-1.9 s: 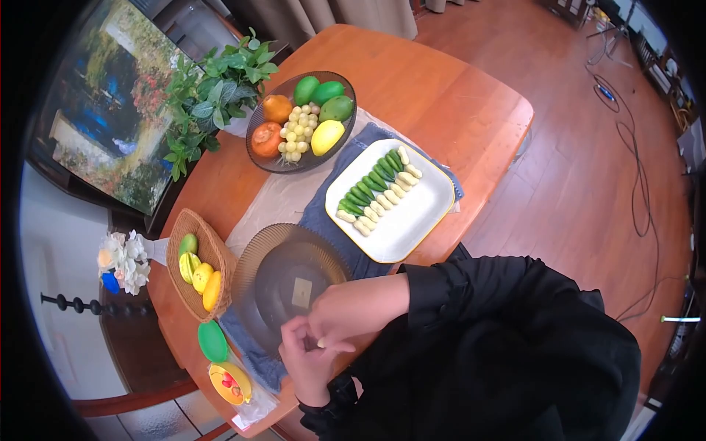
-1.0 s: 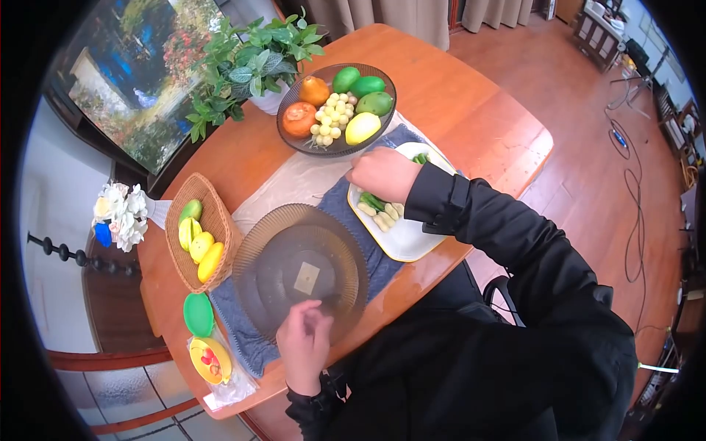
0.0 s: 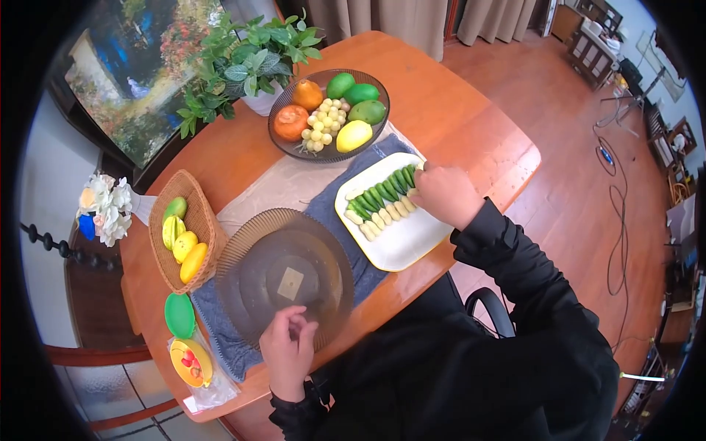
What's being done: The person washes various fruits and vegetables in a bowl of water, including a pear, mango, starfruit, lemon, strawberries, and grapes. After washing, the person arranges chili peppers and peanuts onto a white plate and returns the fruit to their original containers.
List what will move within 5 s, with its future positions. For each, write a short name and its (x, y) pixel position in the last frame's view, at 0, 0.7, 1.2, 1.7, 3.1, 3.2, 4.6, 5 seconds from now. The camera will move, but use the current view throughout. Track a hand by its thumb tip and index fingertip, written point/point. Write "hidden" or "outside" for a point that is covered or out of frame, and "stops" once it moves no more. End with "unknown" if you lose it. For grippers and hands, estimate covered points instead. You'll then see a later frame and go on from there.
white plate with yellow rim: (396, 212) (396, 212) (396, 212) (399, 211) (408, 205) (412, 207) (230, 164) (244, 166)
peanut in shell: (420, 168) (404, 167) (393, 167) (393, 167) (403, 163) (407, 161) hidden hidden
left hand: (311, 323)/(300, 311) (308, 322)/(298, 310) (307, 318)/(296, 309) (298, 312)/(292, 308) (291, 315)/(288, 313) (290, 315)/(288, 313) (289, 320)/(285, 316) (289, 321)/(286, 317)
right hand: (415, 196)/(428, 187) (396, 162)/(397, 160) (432, 168)/(439, 166) (454, 200)/(455, 202) (464, 207)/(454, 218) (472, 204)/(463, 218) (268, 171)/(262, 167) (281, 171)/(272, 168)

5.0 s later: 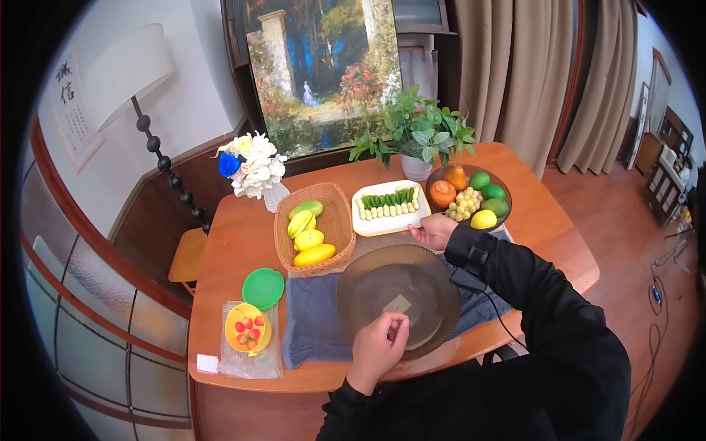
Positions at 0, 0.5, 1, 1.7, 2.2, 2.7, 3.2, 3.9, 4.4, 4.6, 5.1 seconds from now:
left hand: (407, 322)/(404, 320) (407, 323)/(404, 320) (404, 319)/(400, 319) (400, 320)/(395, 319) (380, 312)/(378, 313) (383, 299)/(381, 298) (336, 311)/(334, 307) (349, 351)/(331, 329) (351, 350)/(331, 330) (354, 348)/(330, 327) (338, 345)/(320, 327)
right hand: (417, 226)/(409, 221) (420, 234)/(410, 231) (426, 236)/(413, 234) (510, 306)/(503, 294) (517, 325)/(509, 313) (522, 325)/(511, 311) (526, 324)/(514, 310) stops

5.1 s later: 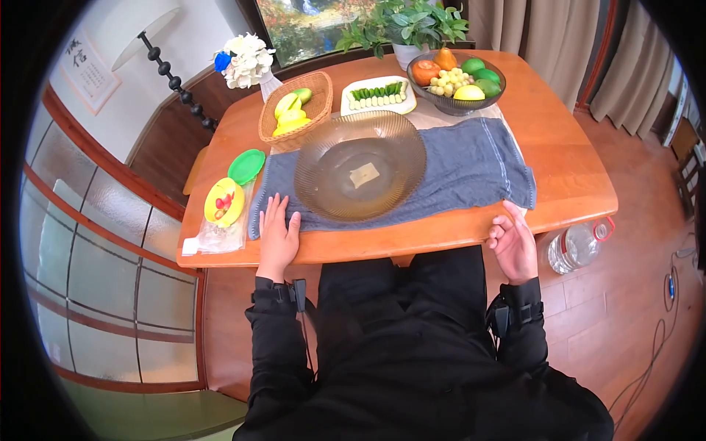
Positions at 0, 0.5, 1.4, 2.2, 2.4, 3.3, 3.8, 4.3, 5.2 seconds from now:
bunch of green grapes: (450, 83) (450, 83) (450, 83) (450, 83) (450, 83) (450, 83) (450, 83) (450, 83) (436, 82)
right hand: (519, 220)/(504, 200) (517, 219)/(503, 201) (517, 219)/(502, 201) (525, 220)/(503, 198) (542, 218)/(509, 190) (556, 203)/(524, 167) (527, 123)/(524, 112) (490, 83)/(496, 71) (444, 90)/(435, 63)

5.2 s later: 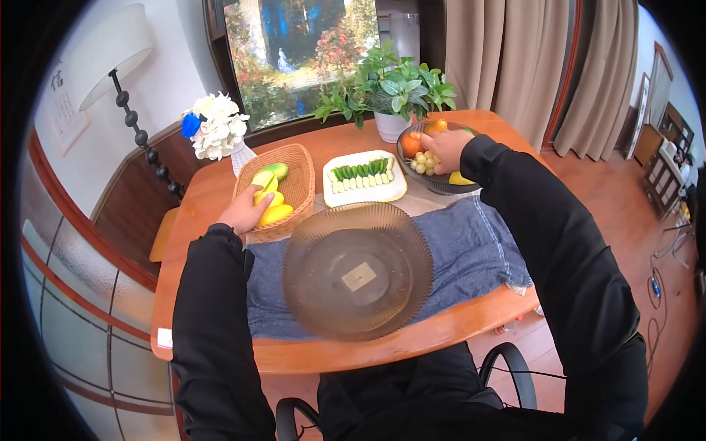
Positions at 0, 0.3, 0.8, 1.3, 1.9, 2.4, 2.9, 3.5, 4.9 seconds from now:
bunch of green grapes: (427, 161) (430, 161) (438, 156) (446, 119) (439, 97) (441, 154) (400, 200) (371, 275) (374, 274)
left hand: (272, 195)/(260, 189) (264, 176)/(251, 168) (240, 135)/(233, 127) (189, 111)/(188, 97) (160, 67)/(163, 50) (302, 225)/(310, 212) (326, 301)/(324, 270) (359, 298)/(346, 269) (355, 295)/(347, 277)
right hand: (436, 170)/(425, 139) (437, 170)/(427, 143) (438, 155)/(432, 140) (447, 106)/(442, 92) (444, 83)/(434, 70) (462, 149)/(448, 138) (419, 206)/(406, 190) (381, 275)/(384, 253) (434, 192)/(438, 175)

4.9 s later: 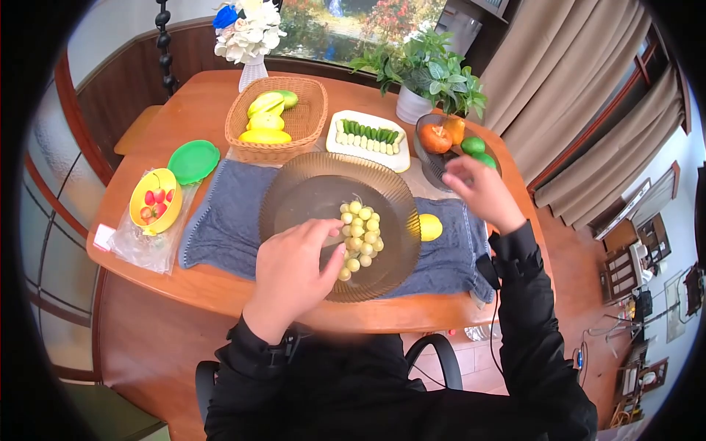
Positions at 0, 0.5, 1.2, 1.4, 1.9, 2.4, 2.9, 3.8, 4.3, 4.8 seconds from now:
red-orange pomegranate: (435, 138) (434, 134) (422, 208) stops
dull green mango: hidden hidden hidden hidden (465, 164) (473, 226) stops
green lime: (484, 162) (484, 162) (484, 162) (484, 162) (484, 162) (484, 162) (482, 160) (457, 227) stops
green lime: (473, 147) (473, 147) (473, 147) (473, 147) (473, 147) (473, 147) (473, 147) (470, 144) (486, 151) (501, 212)
right hand: (443, 181)/(450, 168) (432, 149)/(433, 119) (443, 191)/(444, 159) (471, 167)/(478, 150) (463, 181)/(466, 155) (468, 199)/(470, 182) (477, 171)/(482, 147) (465, 148)/(467, 128) (480, 159)/(486, 134) (501, 219)/(515, 195)

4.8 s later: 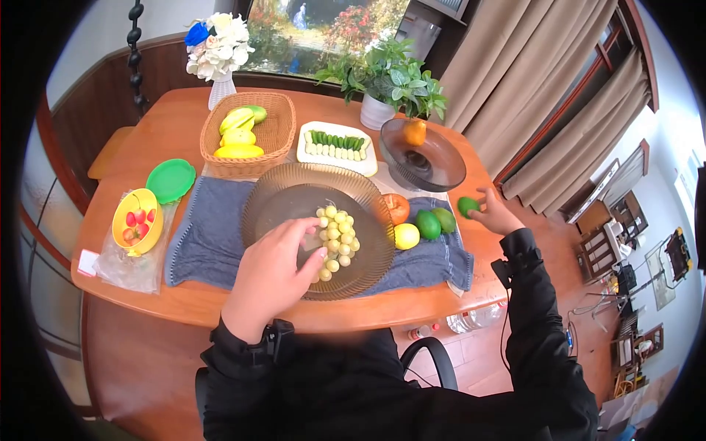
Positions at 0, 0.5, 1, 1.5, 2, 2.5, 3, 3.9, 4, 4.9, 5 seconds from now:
bunch of green grapes: (335, 239) (335, 239) (335, 239) (335, 239) (334, 245) (307, 237) (292, 232) (299, 232) (301, 237) (318, 248) (318, 246)
green lime: (469, 206) (480, 231) (480, 231) (480, 231) (480, 231) (480, 231) (480, 231) (480, 231) (480, 231) hidden hidden
orange-brown pear: (414, 131) (414, 131) (425, 132) (458, 248) (451, 251) (451, 251) (451, 251) hidden hidden hidden hidden
left hand: (316, 252)/(313, 225) (322, 247)/(314, 213) (325, 245)/(318, 211) (324, 256)/(318, 223) (367, 266)/(348, 211) (305, 250)/(320, 207) (290, 237)/(299, 202) (294, 265)/(302, 239) (295, 266)/(303, 238) (295, 272)/(297, 252) (297, 267)/(298, 244)
right hand: (469, 212)/(480, 188) (415, 140)/(420, 115) (422, 142)/(429, 118) (449, 261)/(468, 238) (434, 263)/(466, 244) (433, 266)/(466, 244) (434, 268)/(465, 244) (328, 247)/(293, 216) (327, 248)/(293, 219) (336, 258)/(325, 236) (338, 258)/(323, 234)

